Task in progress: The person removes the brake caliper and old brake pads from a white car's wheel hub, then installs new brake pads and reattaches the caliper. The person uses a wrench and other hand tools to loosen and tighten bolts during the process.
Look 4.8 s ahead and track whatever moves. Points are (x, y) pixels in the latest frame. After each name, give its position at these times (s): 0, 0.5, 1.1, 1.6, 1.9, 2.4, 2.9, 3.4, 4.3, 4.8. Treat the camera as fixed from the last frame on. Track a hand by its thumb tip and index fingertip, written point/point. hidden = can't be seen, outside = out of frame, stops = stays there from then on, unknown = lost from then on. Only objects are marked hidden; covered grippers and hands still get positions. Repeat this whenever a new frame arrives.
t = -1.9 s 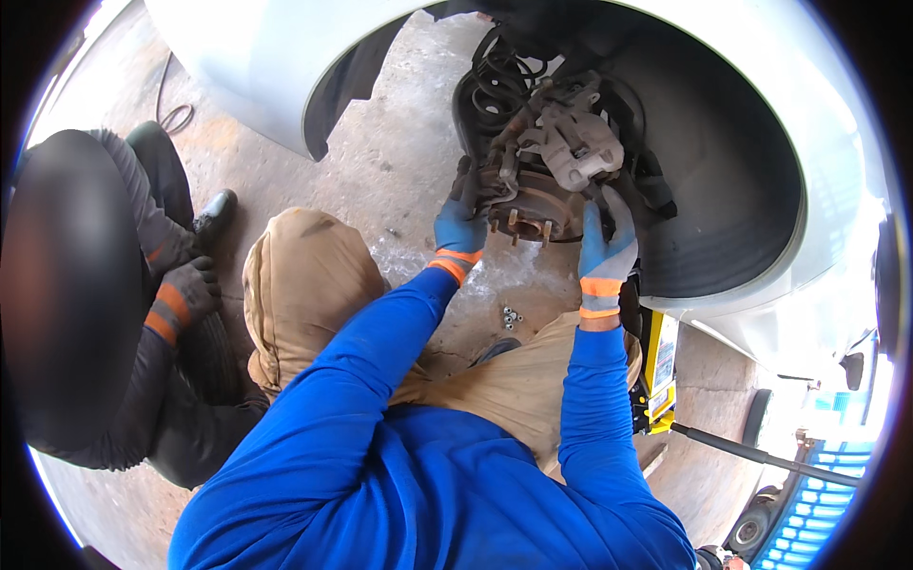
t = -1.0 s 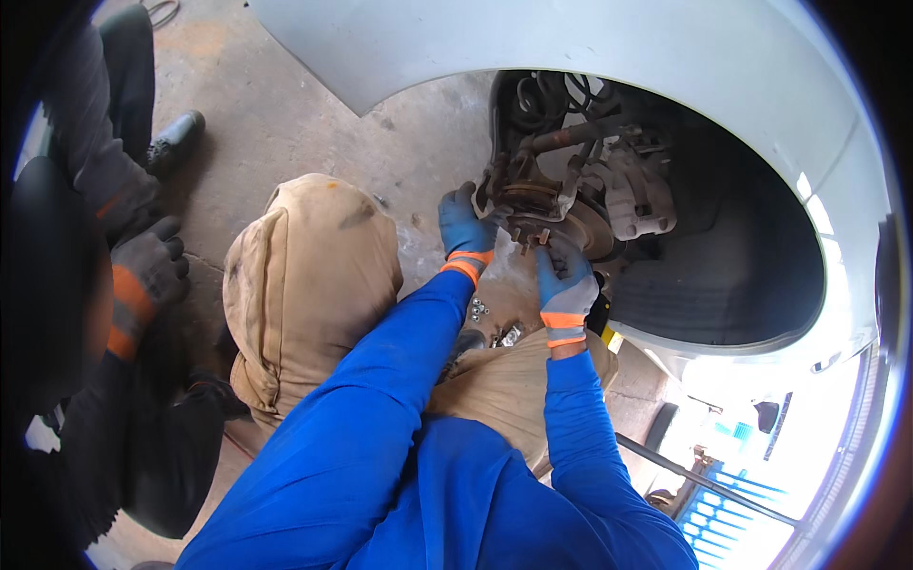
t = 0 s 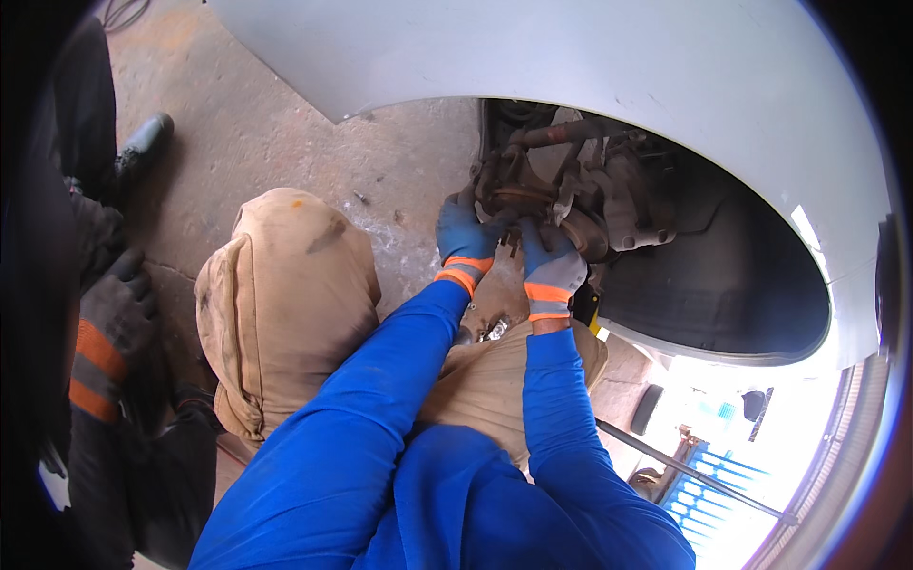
dark worn brake pad: (533, 225) (533, 225) (533, 225) (526, 219) (522, 216) (516, 210) (528, 220) (517, 213) (530, 219) (460, 176)
left hand: (509, 213)/(482, 191) (507, 206)/(502, 192) (504, 196)/(495, 184) (501, 192)/(498, 175) (497, 187)/(493, 178) (481, 197)/(489, 180) (489, 206)/(496, 186) (474, 196)/(475, 186) (491, 201)/(496, 194) (444, 164)/(433, 155)
right hand: (527, 224)/(537, 231) (544, 247)/(548, 246) (546, 256)/(556, 246) (527, 217)/(531, 189) (520, 224)/(522, 203) (565, 274)/(583, 258) (529, 270)/(539, 251) (531, 266)/(537, 246) (529, 270)/(534, 252) (540, 280)/(545, 260)

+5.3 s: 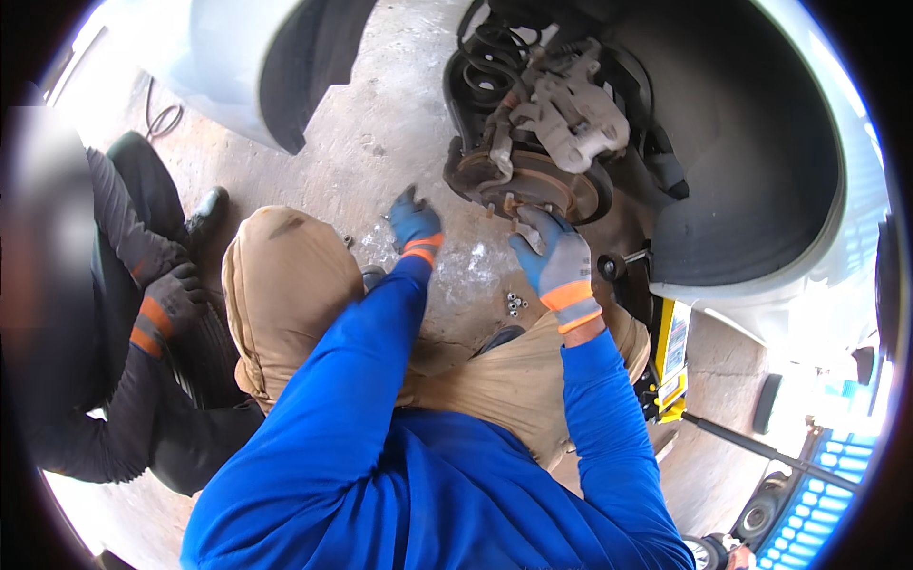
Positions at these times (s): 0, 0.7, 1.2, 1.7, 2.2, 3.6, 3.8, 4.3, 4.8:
dark worn brake pad: (416, 204) (408, 242) stops
left hand: (433, 206)/(417, 188) (496, 195)/(470, 151) (478, 191)/(454, 160) (485, 170)/(480, 155) (492, 168)/(491, 155) (500, 167)/(498, 160) (501, 169)/(500, 163) (485, 177)/(491, 148) (468, 178)/(479, 162)
right hand: (521, 236)/(526, 207) (484, 186)/(476, 157) (526, 238)/(528, 185) (647, 307)/(660, 289) (623, 289)/(639, 269) (641, 353)/(627, 342) (644, 352)/(629, 341) (651, 354)/(637, 345) (663, 320)/(665, 309)

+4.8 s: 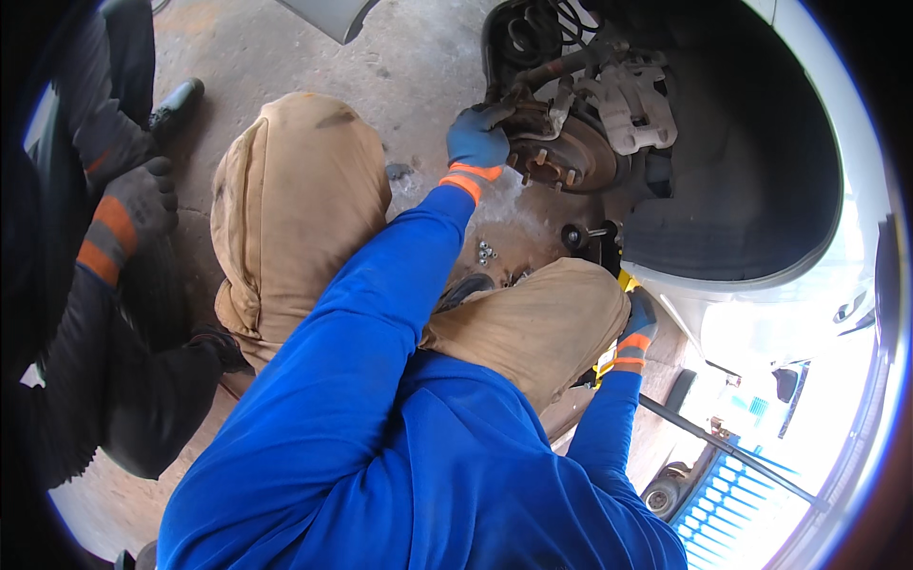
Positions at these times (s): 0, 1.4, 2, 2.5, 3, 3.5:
left hand: (499, 125)/(514, 114) (518, 105)/(536, 113) (526, 116)/(529, 131) (442, 90)/(435, 126) (423, 15)/(415, 12) (459, 100)/(447, 68)
right hand: (631, 299)/(633, 290) (541, 193)/(549, 192) (634, 241)/(627, 230) (543, 367)/(538, 366) (486, 310)/(483, 310) (470, 304)/(474, 305)

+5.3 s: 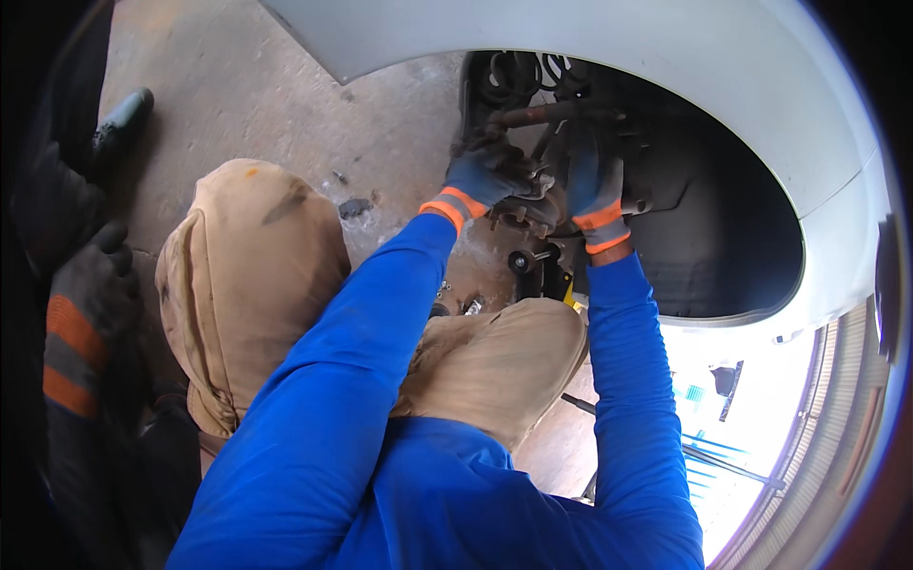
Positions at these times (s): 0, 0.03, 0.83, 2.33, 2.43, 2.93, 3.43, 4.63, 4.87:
silver open-end wrench: hidden hidden (547, 163) hidden hidden hidden hidden (468, 158) (468, 158)
left hand: (517, 180)/(522, 161) (516, 180)/(521, 161) (523, 183)/(519, 156) (528, 189)/(502, 129) (528, 190)/(506, 131) (509, 185)/(499, 140) (488, 187)/(474, 159) (481, 193)/(457, 152) (481, 188)/(456, 148)
right hand: (570, 146)/(573, 127) (565, 144)/(567, 125) (554, 112)/(559, 110) (531, 95)/(518, 90) (520, 92)/(509, 89) (551, 108)/(552, 136) (579, 152)/(558, 164) (415, 84)/(435, 115) (405, 96)/(427, 124)

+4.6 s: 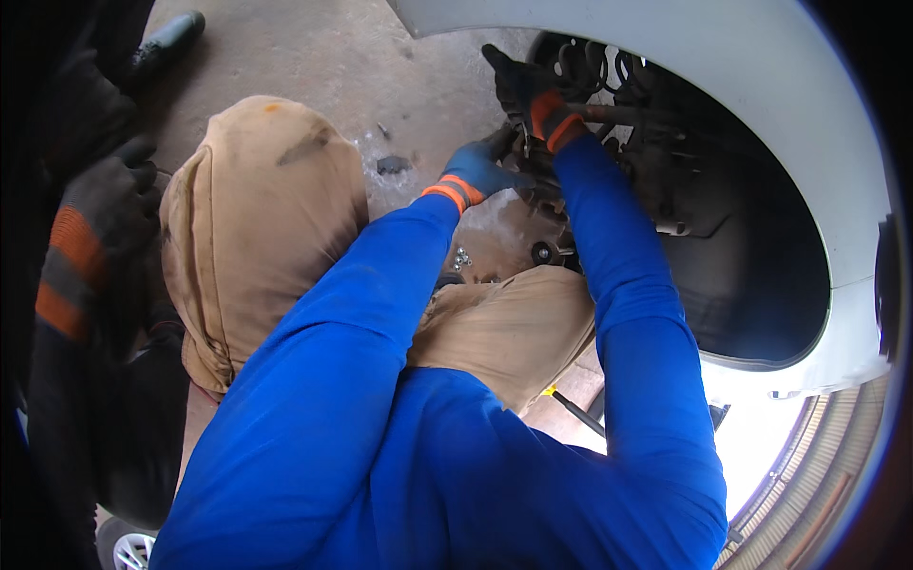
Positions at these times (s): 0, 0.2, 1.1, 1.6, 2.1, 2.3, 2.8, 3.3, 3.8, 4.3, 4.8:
silver open-end wrench: (525, 140) (524, 140) (521, 139) (535, 137) (588, 165) (581, 153) (576, 152) (582, 143) hidden hidden hidden
left hand: (529, 178)/(512, 131) (530, 173)/(512, 126) (543, 170)/(519, 137) (544, 173)/(514, 127) (540, 173)/(517, 128) (544, 171)/(539, 138) (545, 168)/(547, 143) (548, 173)/(555, 139) (545, 167)/(550, 134) (543, 167)/(548, 130) (543, 169)/(536, 132)
right hand: (484, 52)/(499, 88) (471, 62)/(488, 95) (498, 75)/(502, 86) (544, 48)/(538, 74) (596, 85)/(585, 67) (569, 89)/(568, 68) (560, 93)/(561, 68) (599, 74)/(599, 57) (620, 78)/(594, 72) (564, 105)/(545, 107) (557, 85)/(538, 86)

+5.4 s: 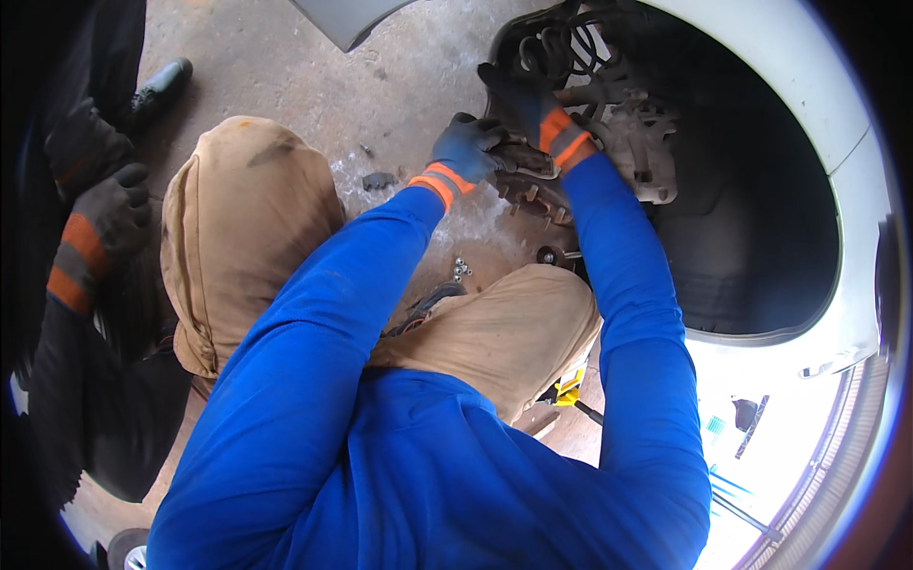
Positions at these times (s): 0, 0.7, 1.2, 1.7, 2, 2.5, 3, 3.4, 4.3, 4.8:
rusty brown brake pad: hidden hidden hidden hidden (515, 168) (574, 247) (602, 230) (590, 215) (577, 178) (566, 166)
silver open-end wrench: hidden hidden hidden hidden hidden (616, 287) (569, 309) (561, 299) (566, 363) (555, 365)
left hand: (509, 162)/(506, 135) (506, 162)/(507, 131) (501, 160)/(503, 129) (509, 165)/(506, 152) (519, 190)/(515, 172) (583, 203)/(588, 244) (612, 202)/(606, 222) (593, 206)/(592, 209) (574, 153)/(582, 187) (564, 138)/(572, 176)
right hand: (480, 79)/(483, 99) (500, 94)/(489, 77) (496, 93)/(496, 94) (616, 123)/(594, 105) (627, 197)/(619, 186) (598, 270)/(610, 250) (608, 260)/(595, 249) (598, 247)/(585, 237) (533, 482)/(547, 447) (500, 447)/(508, 415)

